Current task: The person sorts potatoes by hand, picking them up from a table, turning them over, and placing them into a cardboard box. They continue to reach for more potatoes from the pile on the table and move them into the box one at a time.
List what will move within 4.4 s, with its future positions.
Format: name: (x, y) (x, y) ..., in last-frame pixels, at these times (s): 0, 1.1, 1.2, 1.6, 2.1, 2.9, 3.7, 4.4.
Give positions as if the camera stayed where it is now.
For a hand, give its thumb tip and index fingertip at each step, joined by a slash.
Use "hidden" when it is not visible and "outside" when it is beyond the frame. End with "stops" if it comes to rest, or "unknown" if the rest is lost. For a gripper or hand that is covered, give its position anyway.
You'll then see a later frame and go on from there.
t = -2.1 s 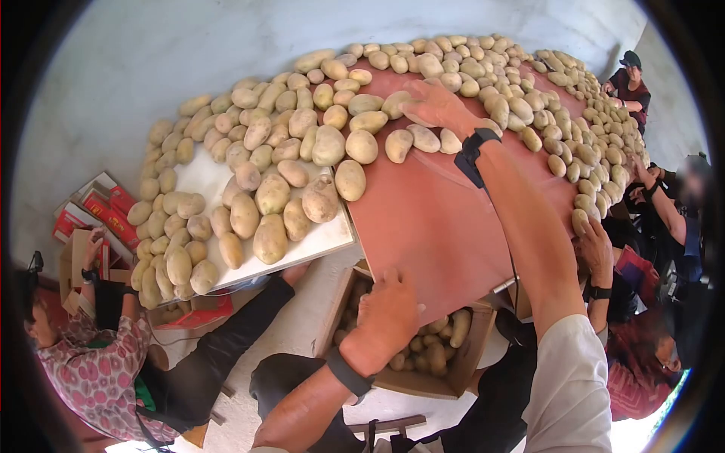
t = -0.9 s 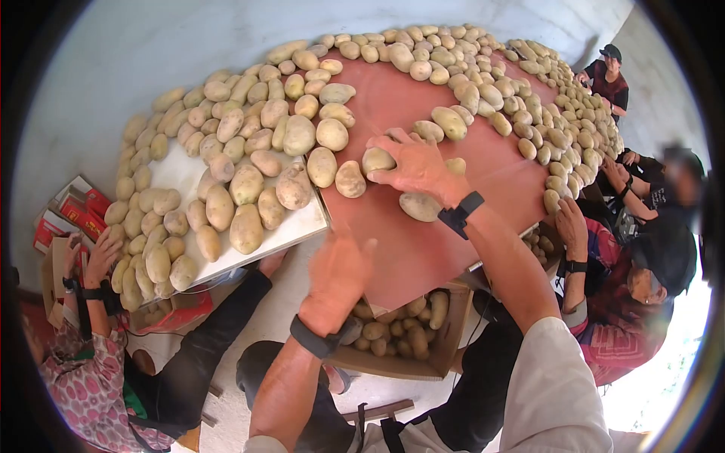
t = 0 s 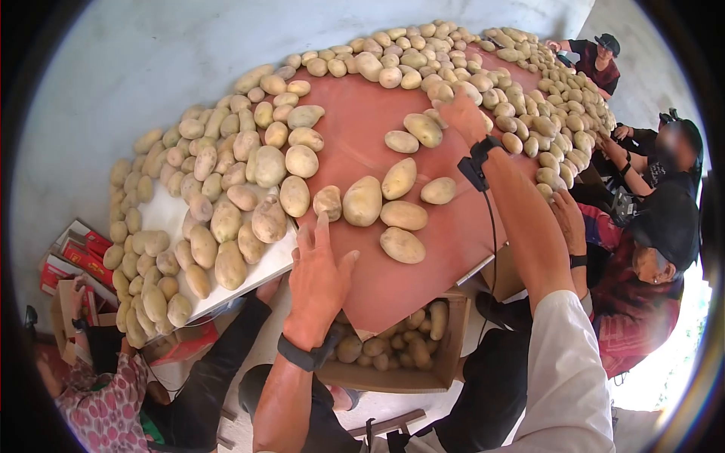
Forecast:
small slim potato: (401, 142) (362, 163) (361, 167) (360, 199) (367, 207) stops
tapered greyish potato: (423, 129) (378, 151) (377, 155) (368, 179) stops
plump oval potato: (437, 118) (423, 181) (424, 183) (428, 189) hidden hidden hidden (431, 178)
round potato: (301, 161) (301, 161) (301, 161) (301, 161) (301, 161) (313, 170) (335, 195) (335, 195)
curved yellow potato: (306, 138) (306, 138) (306, 138) (306, 138) (306, 138) (307, 154) (324, 169) (324, 169)
greenish tapered potato: (305, 117) (305, 117) (305, 117) (305, 117) (305, 117) (336, 149) (350, 155) (354, 147)
left hand: (353, 257)/(320, 217) (355, 239)/(326, 202) (356, 241)/(327, 204) (362, 251)/(330, 227) (368, 259)/(334, 233) (370, 261)/(334, 230) (367, 262)/(335, 229) (351, 258)/(327, 226)
right hand: (433, 100)/(452, 87) (385, 163)/(373, 144) (386, 165)/(370, 146) (389, 187)/(362, 170) (305, 131)/(306, 121) (276, 136)/(289, 130) (344, 162)/(341, 153) (452, 181)/(451, 165)

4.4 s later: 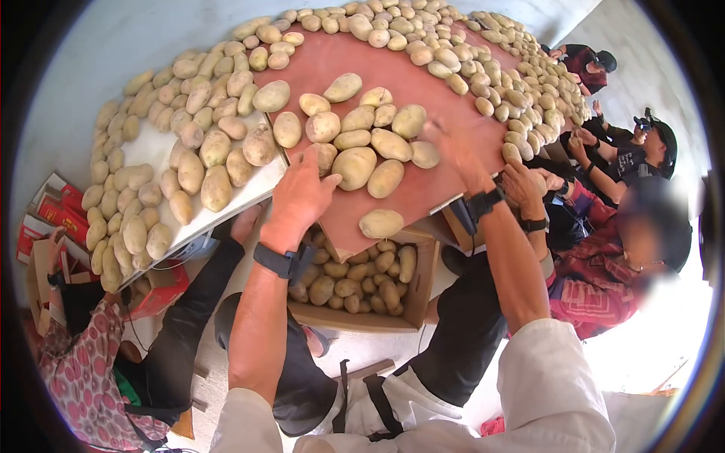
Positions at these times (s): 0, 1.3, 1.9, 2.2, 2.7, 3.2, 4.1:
pale oblong potato: (381, 223) (381, 223) (381, 223) (381, 223) (390, 221) (395, 275) hidden
pale oval potato: (424, 154) (417, 200) (430, 256) (416, 263) hidden hidden hidden
left hand: (335, 178)/(315, 149) (357, 234)/(352, 205) (366, 237)/(357, 209) (379, 232)/(372, 206) (389, 238)/(392, 212) (388, 286)/(393, 264) (398, 254)/(392, 235)
right hand: (428, 122)/(428, 111) (418, 212)/(415, 190) (431, 265)/(422, 242) (431, 254)/(423, 232) (441, 242)/(434, 224) (438, 235)/(434, 220) (429, 225)/(425, 204)

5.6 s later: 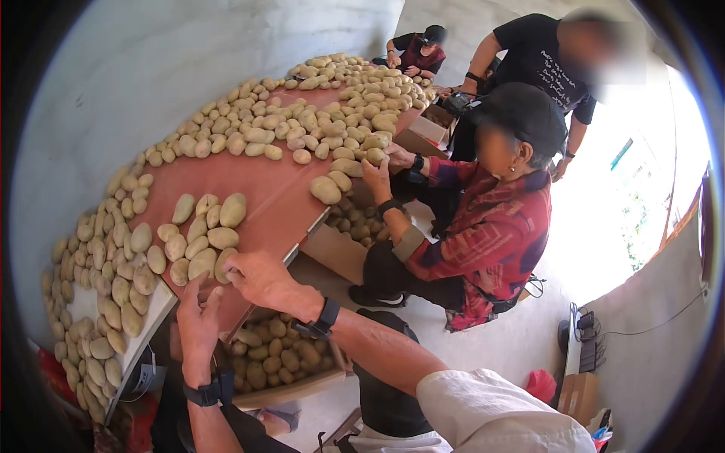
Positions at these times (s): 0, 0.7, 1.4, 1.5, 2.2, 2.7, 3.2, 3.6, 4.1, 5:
tan oval potato: (225, 265) (225, 265) (225, 265) (225, 265) (225, 265) (227, 267) (228, 286) (238, 329) (279, 384) hidden
left hand: (217, 292)/(206, 274) (219, 282)/(225, 267) (223, 284)/(228, 270) (225, 283)/(230, 270) (170, 270)/(176, 262) (170, 280)/(171, 269) (195, 303)/(195, 297) (205, 310)/(201, 310) (200, 310)/(197, 314) (193, 309)/(191, 310)
right hand: (233, 273)/(231, 269) (232, 308)/(236, 303) (233, 316)/(236, 309) (234, 315)/(237, 308) (239, 293)/(237, 288) (234, 275)/(225, 246) (234, 295)/(228, 264) (251, 338)/(240, 314) (291, 383)/(286, 370) (271, 337)/(270, 326)

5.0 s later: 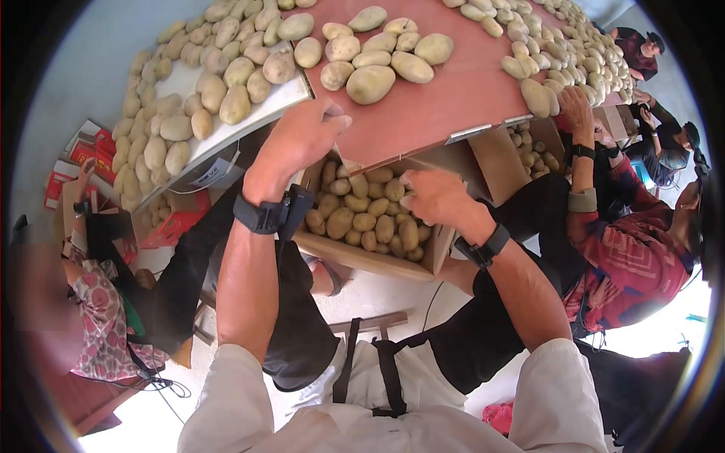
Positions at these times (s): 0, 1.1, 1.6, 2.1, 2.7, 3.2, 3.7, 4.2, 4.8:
large broad potato: (370, 84) (370, 81) (394, 102) (398, 121) (394, 104) (428, 95) (432, 92) (434, 101) (424, 113)
left hand: (346, 119)/(335, 120) (370, 100)/(365, 67) (395, 114)/(389, 89) (398, 140)/(399, 101) (398, 95)/(394, 80) (424, 65)/(434, 73) (419, 46)/(440, 64) (403, 52)/(424, 64) (403, 69)/(414, 62)
right hand: (408, 201)/(411, 187) (400, 177)/(399, 167) (406, 178)/(407, 167) (416, 177)/(415, 171) (425, 156)/(434, 136) (420, 104)/(433, 88) (450, 91)/(430, 84) (470, 90)/(433, 88) (460, 96)/(427, 88)

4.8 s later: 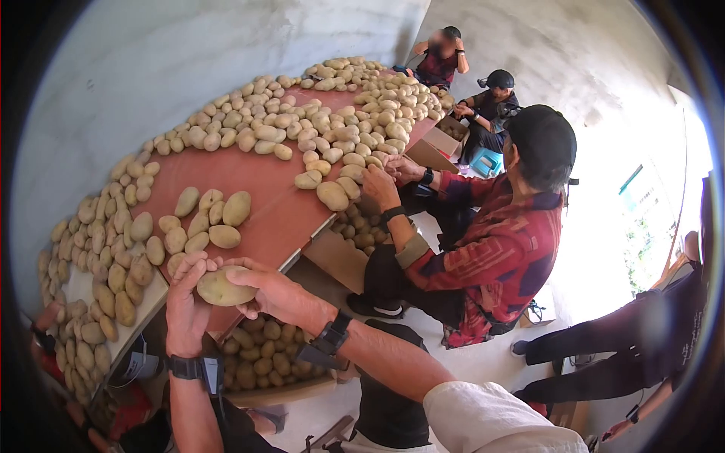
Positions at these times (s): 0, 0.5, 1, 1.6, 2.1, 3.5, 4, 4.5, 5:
large broad potato: (225, 287) (224, 253) (226, 253) (220, 278) (225, 277) (208, 362) (231, 370) (246, 381) hidden
left hand: (198, 265)/(202, 255) (200, 270)/(208, 254) (210, 262)/(217, 245) (202, 256)/(217, 253) (230, 267)/(233, 271) (219, 357)/(206, 354) (240, 373)/(224, 359) (256, 387)/(245, 374) (212, 347)/(206, 337)
right hand: (232, 269)/(221, 266) (234, 244)/(222, 235) (230, 259)/(229, 232) (228, 299)/(216, 259) (238, 298)/(232, 265) (246, 276)/(241, 264) (245, 281)/(240, 271) (248, 279)/(242, 272) (253, 273)/(248, 265)

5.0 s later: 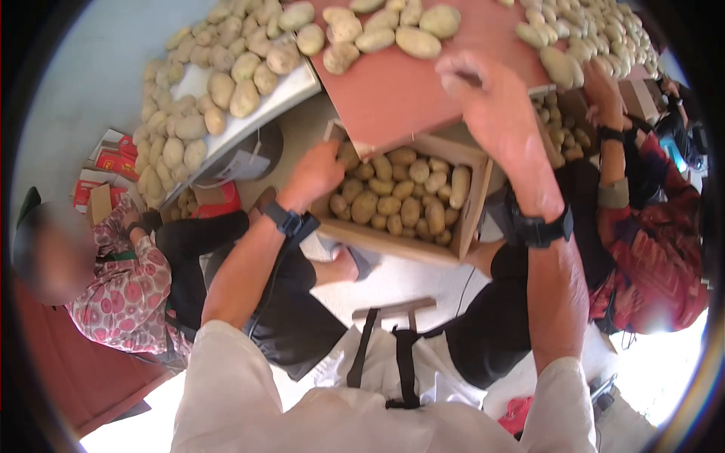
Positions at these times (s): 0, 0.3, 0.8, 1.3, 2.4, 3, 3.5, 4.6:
kidney-shaped blemished potato: (340, 57) (340, 57) (340, 57) (340, 57) (348, 71) (305, 97) (290, 117) hidden
small slim potato: (375, 40) (375, 40) (375, 40) (375, 40) (379, 63) hidden hidden (401, 149)
round potato: (344, 29) (344, 29) (344, 29) (336, 35) (346, 40) (330, 48) (351, 81) (362, 110)
left hand: (339, 163)/(337, 150) (333, 145)/(333, 135) (337, 110)/(336, 105) (311, 99)/(307, 95) (352, 80)/(331, 66) (301, 102)/(288, 100) (284, 125)/(272, 127) (317, 120)/(313, 117)
right hand: (454, 81)/(446, 70) (466, 72)/(461, 64) (416, 50)/(419, 29) (318, 31)/(343, 10) (335, 53)/(347, 23) (333, 63)/(316, 35) (351, 100)/(334, 67) (357, 130)/(345, 90)

